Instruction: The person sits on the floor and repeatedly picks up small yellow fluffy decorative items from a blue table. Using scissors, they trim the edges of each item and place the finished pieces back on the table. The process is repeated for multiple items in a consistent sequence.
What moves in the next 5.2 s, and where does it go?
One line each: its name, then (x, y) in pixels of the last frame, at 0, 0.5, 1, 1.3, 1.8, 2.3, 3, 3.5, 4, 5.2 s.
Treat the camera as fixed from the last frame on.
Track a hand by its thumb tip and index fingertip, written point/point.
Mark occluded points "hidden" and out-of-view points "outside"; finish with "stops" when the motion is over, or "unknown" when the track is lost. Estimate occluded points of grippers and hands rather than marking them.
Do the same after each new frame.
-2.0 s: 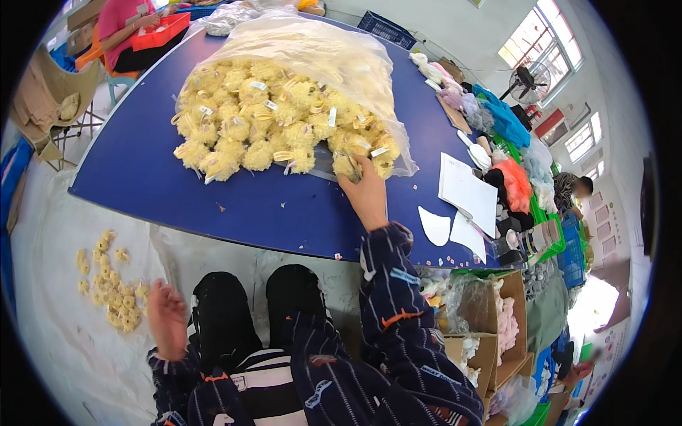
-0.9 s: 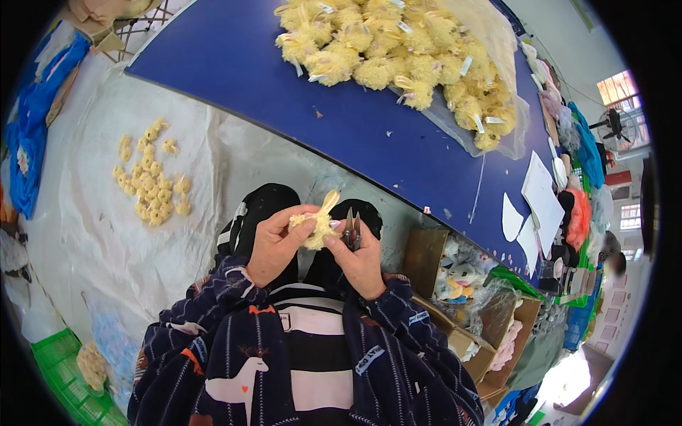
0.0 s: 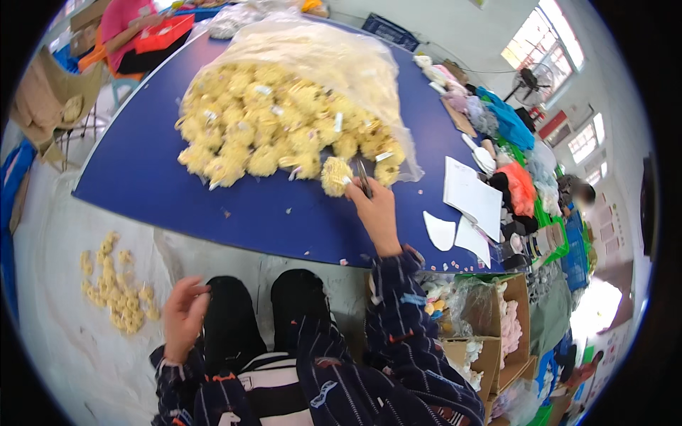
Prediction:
small dark thread scissors: (363, 179) (295, 280) (298, 303) (294, 290) (286, 290) (349, 217) (335, 245) (310, 280) (301, 283) (400, 184)
yellow fluffy plush charm: (337, 176) (271, 310) (258, 317) (264, 318) (270, 321) (140, 286) hidden hidden hidden hidden
yellow fluffy plush charm: (390, 153) (390, 153) (390, 153) (390, 153) (390, 153) (390, 153) (298, 267) (251, 294) (260, 300) hidden
left hand: (203, 302)/(197, 277) (265, 323)/(267, 298) (263, 316)/(262, 305) (270, 321)/(268, 307) (268, 331)/(271, 309) (141, 295)/(134, 280) (265, 296)/(261, 267) (257, 305)/(248, 285) (261, 319)/(255, 305) (134, 290)/(118, 270)
right hand: (352, 185)/(352, 188) (282, 290)/(281, 293) (275, 317)/(282, 307) (279, 302)/(279, 297) (274, 301)/(276, 297) (338, 217)/(345, 205) (318, 260)/(314, 247) (287, 288)/(286, 284) (282, 291)/(278, 289) (392, 184)/(404, 182)

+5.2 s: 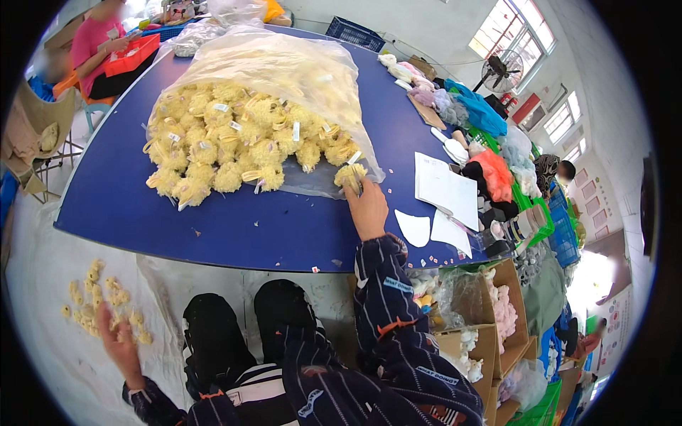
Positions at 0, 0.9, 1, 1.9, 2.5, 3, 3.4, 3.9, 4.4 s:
small dark thread scissors: (358, 184) (278, 314) (275, 318) (271, 178) (265, 304) (270, 310) (253, 322) (290, 210) (262, 310)
yellow fluffy plush charm: (350, 176) (241, 320) (242, 320) hidden hidden hidden hidden hidden hidden
yellow fluffy plush charm: (266, 152) (266, 152) (266, 152) (267, 156) (228, 308) (228, 320) (227, 322) hidden hidden
yellow fluffy plush charm: (269, 178) (269, 178) (269, 178) (269, 178) (269, 178) (269, 178) (269, 178) (273, 216) (233, 315)
left hand: (120, 321)/(102, 304) (241, 329)/(233, 309) (248, 330)/(240, 310) (176, 322)/(164, 304) (239, 323)/(227, 298) (237, 326)/(231, 303) (228, 326)/(225, 308) (162, 322)/(151, 304) (236, 328)/(229, 303)
right hand: (349, 185)/(362, 182) (260, 326)/(259, 307) (256, 331)/(258, 312) (268, 184)/(279, 172) (247, 320)/(250, 311) (251, 320)/(255, 315) (246, 327)/(240, 314) (272, 220)/(284, 201) (251, 322)/(242, 296)

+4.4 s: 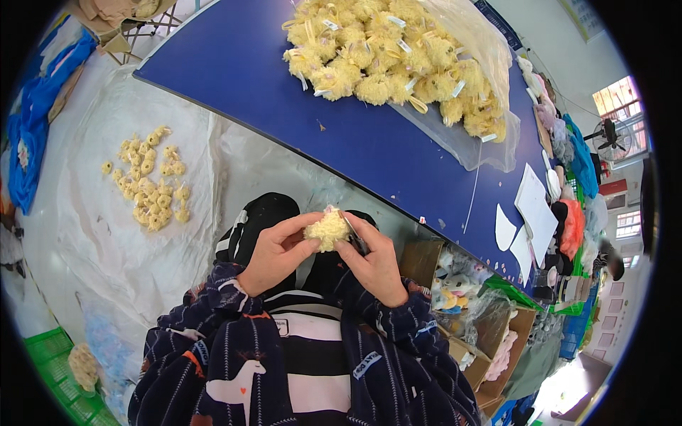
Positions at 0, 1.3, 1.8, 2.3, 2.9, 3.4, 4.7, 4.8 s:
small dark thread scissors: (356, 237) (366, 254) (373, 251) (375, 253) (368, 260) (371, 259) (366, 251) (366, 251)
yellow fluffy plush charm: (327, 229) (327, 259) (333, 260) (342, 250) (336, 251) (338, 243) stops
left hand: (316, 245)/(321, 215) (313, 254)/(317, 248) (323, 254)/(327, 244) (334, 266)/(345, 238) (324, 263)/(336, 233) (319, 247)/(320, 232) (323, 256)/(330, 248) (324, 256)/(330, 249)
right hand: (337, 244)/(341, 213) (351, 267)/(341, 246) (357, 265)/(353, 252) (360, 258)/(361, 251) (356, 268)/(362, 236) (355, 263)/(366, 232) (353, 257)/(353, 227) (353, 256)/(353, 227)

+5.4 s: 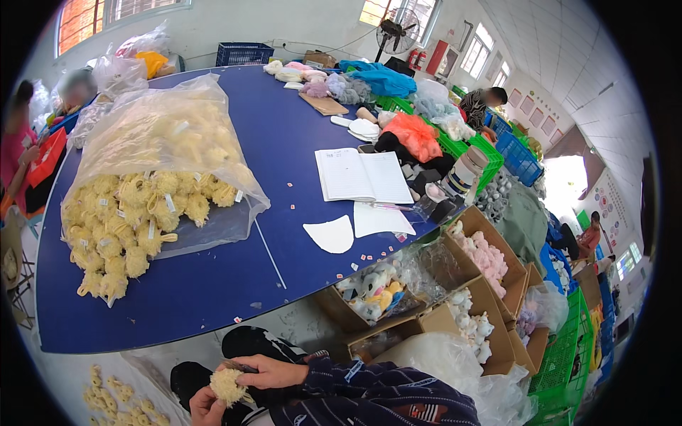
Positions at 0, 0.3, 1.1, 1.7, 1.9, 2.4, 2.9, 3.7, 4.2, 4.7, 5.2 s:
small dark thread scissors: (242, 367) (246, 367) (255, 368) (250, 376) (248, 356) (245, 368) (229, 381) (146, 261) (218, 347) (232, 356) (232, 366)
yellow fluffy plush charm: (227, 384) (233, 389) (231, 376) (228, 384) (229, 381) (218, 376) (211, 382) hidden hidden hidden hidden
yellow fluffy plush charm: (135, 262) (135, 262) (135, 262) (135, 262) (135, 262) (135, 262) (135, 262) (143, 259) (195, 345) (212, 369) (211, 380)
left hand: (223, 401)/(227, 392) (227, 401)/(232, 383) (238, 397)/(215, 369) (234, 395)/(221, 374) (231, 389)/(222, 371) (222, 387)/(208, 369) (205, 381)/(204, 373) (120, 414)/(110, 411) (208, 372)/(178, 344) (207, 383)/(198, 354) (214, 387)/(201, 365)
right hand: (238, 380)/(218, 363) (243, 383)/(224, 371) (244, 378)/(233, 354) (239, 388)/(236, 377) (235, 370)/(235, 363) (234, 385)/(234, 370) (219, 393)/(212, 375) (150, 271)/(144, 248) (200, 354)/(201, 340) (222, 372)/(214, 351) (219, 377)/(218, 367)

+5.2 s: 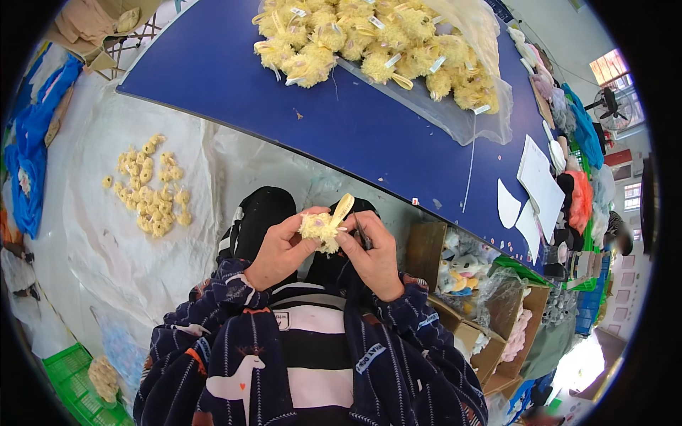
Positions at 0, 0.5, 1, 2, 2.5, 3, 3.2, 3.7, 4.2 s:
small dark thread scissors: (361, 234) (350, 226) (343, 238) (344, 238) (343, 239) (323, 234) (339, 214) (471, 107) (391, 212)
yellow fluffy plush charm: (322, 230) (318, 228) (322, 234) (313, 244) (309, 226) (295, 215) (229, 201) hidden hidden
yellow fluffy plush charm: (474, 95) (474, 95) (474, 95) (474, 95) (474, 95) (474, 95) (474, 95) (479, 102) (341, 220)
left hand: (320, 240)/(324, 209) (316, 238)/(319, 210) (308, 226)/(318, 217) (298, 230)/(312, 229) (303, 236)/(303, 209) (287, 223)/(290, 203) (212, 210)/(208, 188) (188, 200)/(186, 185) (329, 225)/(340, 195)
right hand: (337, 235)/(344, 225) (329, 234)/(337, 221) (322, 250)/(330, 222) (321, 251)/(331, 241) (319, 241)/(330, 235) (310, 236)/(312, 224) (331, 210)/(331, 195) (466, 108)/(472, 106) (379, 216)/(364, 219)

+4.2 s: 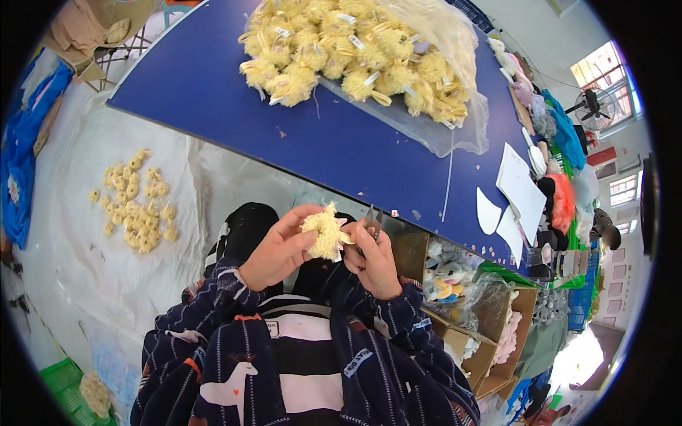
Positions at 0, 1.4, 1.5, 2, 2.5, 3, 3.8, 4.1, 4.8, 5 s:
small dark thread scissors: (372, 224) (315, 250) (351, 210) (391, 148) (348, 244) (335, 248) (385, 151) (371, 97) (369, 225) (357, 225)
yellow fluffy plush charm: hidden (267, 236) (202, 212) hidden hidden hidden hidden hidden hidden hidden
yellow fluffy plush charm: hidden (414, 119) (414, 119) (370, 138) (287, 229) (290, 243) (145, 202) hidden hidden hidden
yellow fluffy plush charm: (359, 84) (359, 84) (359, 84) (359, 84) (359, 84) (359, 84) (359, 84) (358, 85) (326, 227) (317, 236)
left hand: (313, 238)/(323, 209) (264, 241)/(260, 216) (203, 220)/(192, 198) (259, 228)/(258, 201) (288, 240)/(293, 214) (294, 252)/(296, 224) (156, 221)/(141, 200) (128, 291)/(152, 262) (306, 252)/(312, 210) (305, 247)/(313, 216)
right hand: (360, 228)/(346, 232) (301, 245)/(309, 241) (334, 205)/(341, 197) (376, 152)/(384, 131) (319, 246)/(327, 226) (313, 249)/(320, 243) (368, 151)/(375, 142) (373, 101)/(378, 97) (349, 230)/(348, 235) (338, 238)/(337, 241)

